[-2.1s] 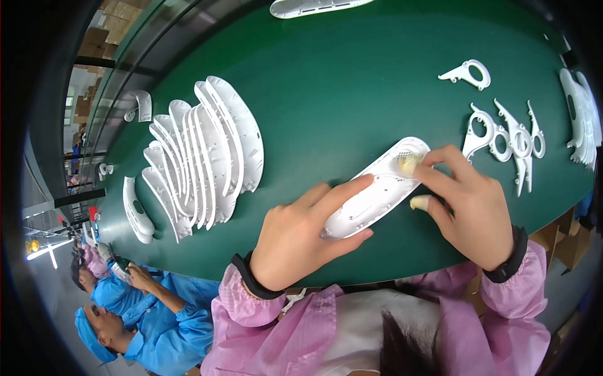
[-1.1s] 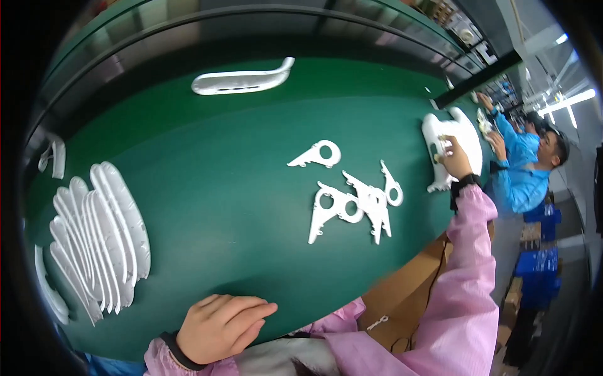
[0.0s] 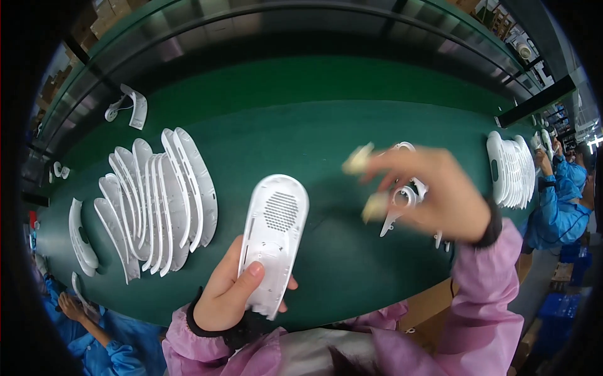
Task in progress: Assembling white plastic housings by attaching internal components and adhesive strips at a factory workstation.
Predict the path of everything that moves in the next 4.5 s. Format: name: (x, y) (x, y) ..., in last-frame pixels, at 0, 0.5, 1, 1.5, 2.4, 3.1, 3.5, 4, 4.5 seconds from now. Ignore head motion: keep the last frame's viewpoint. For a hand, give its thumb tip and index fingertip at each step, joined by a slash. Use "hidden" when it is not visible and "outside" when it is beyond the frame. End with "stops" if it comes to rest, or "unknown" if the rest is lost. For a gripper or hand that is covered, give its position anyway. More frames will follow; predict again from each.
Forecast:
white housing shell with grille: (273, 243) (285, 243) (298, 264) (295, 264) (305, 246) (495, 178) (504, 179) stops
white ring bracket: (403, 148) (407, 158) (317, 247) (316, 247) (328, 214) hidden hidden hidden hidden
white ring bracket: (467, 202) (467, 202) (467, 202) (467, 202) (467, 202) (467, 202) (467, 200) (470, 192) (226, 265)
white ring bracket: hidden hidden hidden hidden (446, 222) (446, 222) (446, 222) (446, 222) (442, 209)
left hand: (264, 265)/(281, 242) (274, 288)/(271, 217) (288, 305)/(273, 244) (282, 308)/(286, 248) (295, 307)/(269, 225) (307, 295)/(320, 258) (256, 212)/(265, 168) (380, 273)/(413, 213) (247, 276)/(254, 272)
right hand: (381, 226)/(363, 164) (424, 171)/(417, 159) (342, 259)/(336, 240) (313, 279)/(323, 250) (310, 280)/(318, 223) (497, 174)/(507, 147) (467, 216)/(469, 195) (469, 233)/(473, 207) (469, 232)/(458, 214)

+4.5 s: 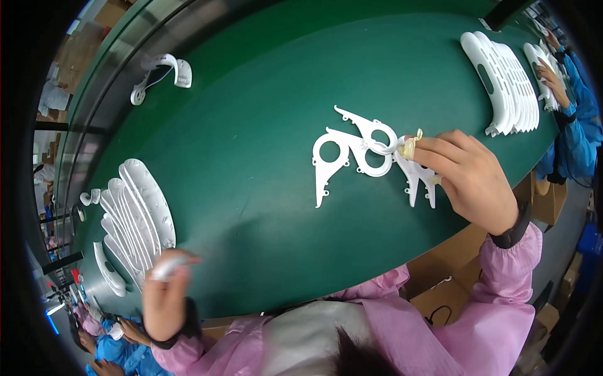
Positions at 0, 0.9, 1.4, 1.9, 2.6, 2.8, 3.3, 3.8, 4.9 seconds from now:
white housing shell with grille: (179, 70) (179, 70) (193, 30) (221, 226) (264, 237) (267, 234) (267, 235) (269, 237) (286, 217)
white ring bracket: (391, 148) (448, 186) (467, 219) (433, 200) (284, 226) (285, 225) (288, 224) (291, 227) hidden
left hand: (183, 274)/(193, 267) (160, 330)/(174, 331) (256, 21)/(240, 44) (217, 233)/(218, 222) (267, 286)/(237, 228) (266, 280)/(240, 223) (262, 283)/(247, 227) (259, 281)/(255, 230) (255, 269)/(241, 221)
right hand: (444, 173)/(414, 152) (470, 195)/(476, 184) (483, 233)/(490, 224) (453, 234)/(464, 220) (316, 235)/(294, 218) (312, 236)/(289, 217) (301, 268)/(293, 230) (311, 243)/(304, 228) (340, 237)/(317, 177)

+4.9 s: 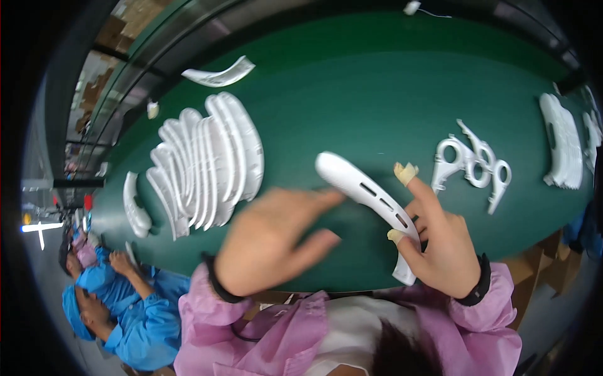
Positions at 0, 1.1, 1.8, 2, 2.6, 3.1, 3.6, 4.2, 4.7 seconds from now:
white housing shell with grille: (372, 197) (535, 139) stops
white housing shell with grille: (245, 143) (218, 172) (280, 207) (280, 207) (280, 207) (305, 202) (303, 216) (306, 221) (302, 223)
white ring bracket: (478, 148) (458, 149) (269, 256) (200, 287) hidden hidden hidden hidden hidden
white ring bracket: (447, 160) (447, 160) (447, 160) (404, 173) (437, 161) (400, 224) (317, 201) (320, 207) (313, 202)
left hand: (320, 244)/(329, 188) (182, 203)/(183, 188) (270, 278)/(272, 229) (197, 289)/(200, 272) (168, 290)/(176, 285) (288, 242)/(280, 185) (291, 256)/(272, 189) (293, 265)/(292, 207) (291, 265)/(275, 192)
right hand: (410, 232)/(413, 167) (474, 173)/(477, 160) (324, 287)/(294, 266) (430, 213)/(400, 171) (454, 181)/(428, 167) (405, 241)/(411, 223) (339, 211)/(328, 194) (328, 221)/(327, 202) (332, 213)/(322, 194)

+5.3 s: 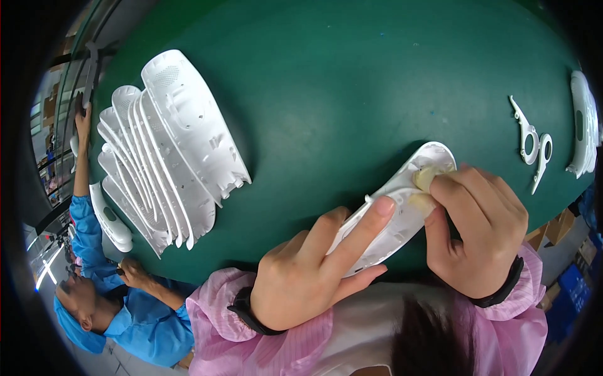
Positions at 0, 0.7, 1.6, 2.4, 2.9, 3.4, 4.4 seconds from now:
white housing shell with grille: (394, 211) (391, 211) (394, 204) (392, 212) (386, 201) (403, 176) (585, 109)
white ring bracket: (405, 191) (414, 191) (417, 200) (410, 204) (428, 193) hidden hidden
left hand: (372, 269)/(365, 187) (365, 268)/(379, 206) (369, 254)/(385, 196) (372, 255)/(378, 213) (374, 250)/(343, 179) (382, 302)/(422, 224) (388, 268)/(397, 198)
right hand: (440, 205)/(434, 186) (431, 225)/(428, 193) (437, 209)/(437, 197) (444, 205)/(428, 196) (441, 230)/(439, 179) (454, 231)/(479, 148) unknown

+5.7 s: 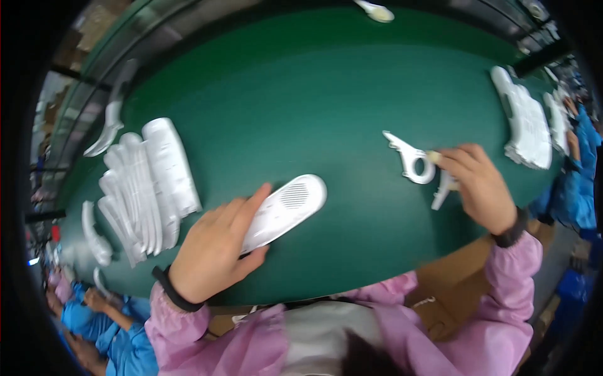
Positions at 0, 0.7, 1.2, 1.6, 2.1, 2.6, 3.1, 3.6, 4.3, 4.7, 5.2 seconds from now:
white housing shell with grille: (281, 211) (304, 217) (305, 224) (305, 223) (299, 221) (296, 205) (482, 106) (509, 109) stops
white housing shell with grille: (104, 139) (104, 139) (104, 139) (104, 139) (104, 139) (104, 139) (104, 139) (104, 139) (162, 64) (305, 159) (331, 190)
white ring bracket: (412, 160) (346, 199) (311, 201) (312, 200) (315, 202) (317, 167) hidden hidden hidden hidden hidden
white ring bracket: (445, 188) (445, 188) (445, 188) (445, 188) (445, 188) (445, 188) (445, 188) (445, 188) (445, 188) (445, 188) (427, 147)
left hand: (260, 250)/(268, 185) (290, 263)/(269, 200) (290, 262)/(271, 199) (277, 260)/(289, 198) (266, 257)/(288, 205) (288, 277)/(252, 184) (290, 284)/(294, 232) (313, 306)/(336, 299) (260, 286)/(249, 237) (275, 213)/(295, 199) (303, 240)/(289, 173)
right hand: (466, 183)/(442, 155) (375, 212)/(369, 189) (344, 208)/(332, 196) (329, 232)/(325, 198) (340, 229)/(331, 206) (320, 238)/(325, 182) (482, 126)/(495, 72) (313, 23)/(313, 9) (283, 19)/outside (357, 254)/(387, 146) (442, 174)/(434, 145)

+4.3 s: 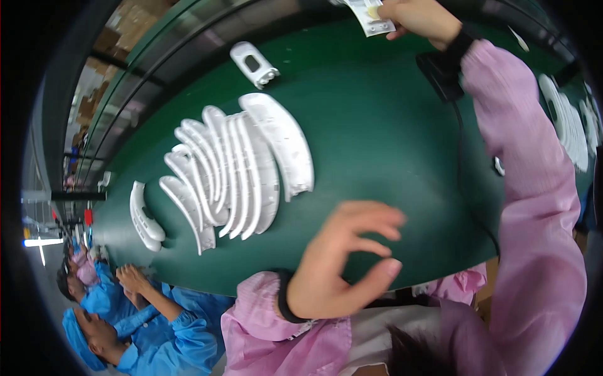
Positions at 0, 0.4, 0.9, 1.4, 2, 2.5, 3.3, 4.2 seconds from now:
white housing shell with grille: (370, 16) (415, 150) (425, 181) (397, 208) (399, 210) (402, 210) (408, 220) (402, 203)
white ring bracket: (498, 166) (498, 166) (500, 144) (486, 181) (482, 166) (490, 180) (442, 184) (434, 169)
left hand: (394, 265)/(394, 212) (417, 188)/(420, 180) (408, 226)/(401, 160) (385, 234)/(367, 187) (387, 235)/(367, 183) (388, 237)/(368, 184) (395, 242)/(378, 192) (403, 239)/(403, 172)
right hand: (382, 21)/outside (482, 222)/(501, 133) (510, 168)/(504, 142) (506, 194)/(498, 178) (502, 182)/(493, 151) (502, 180)/(502, 167) (453, 198)/(456, 186) (451, 219)/(459, 161)

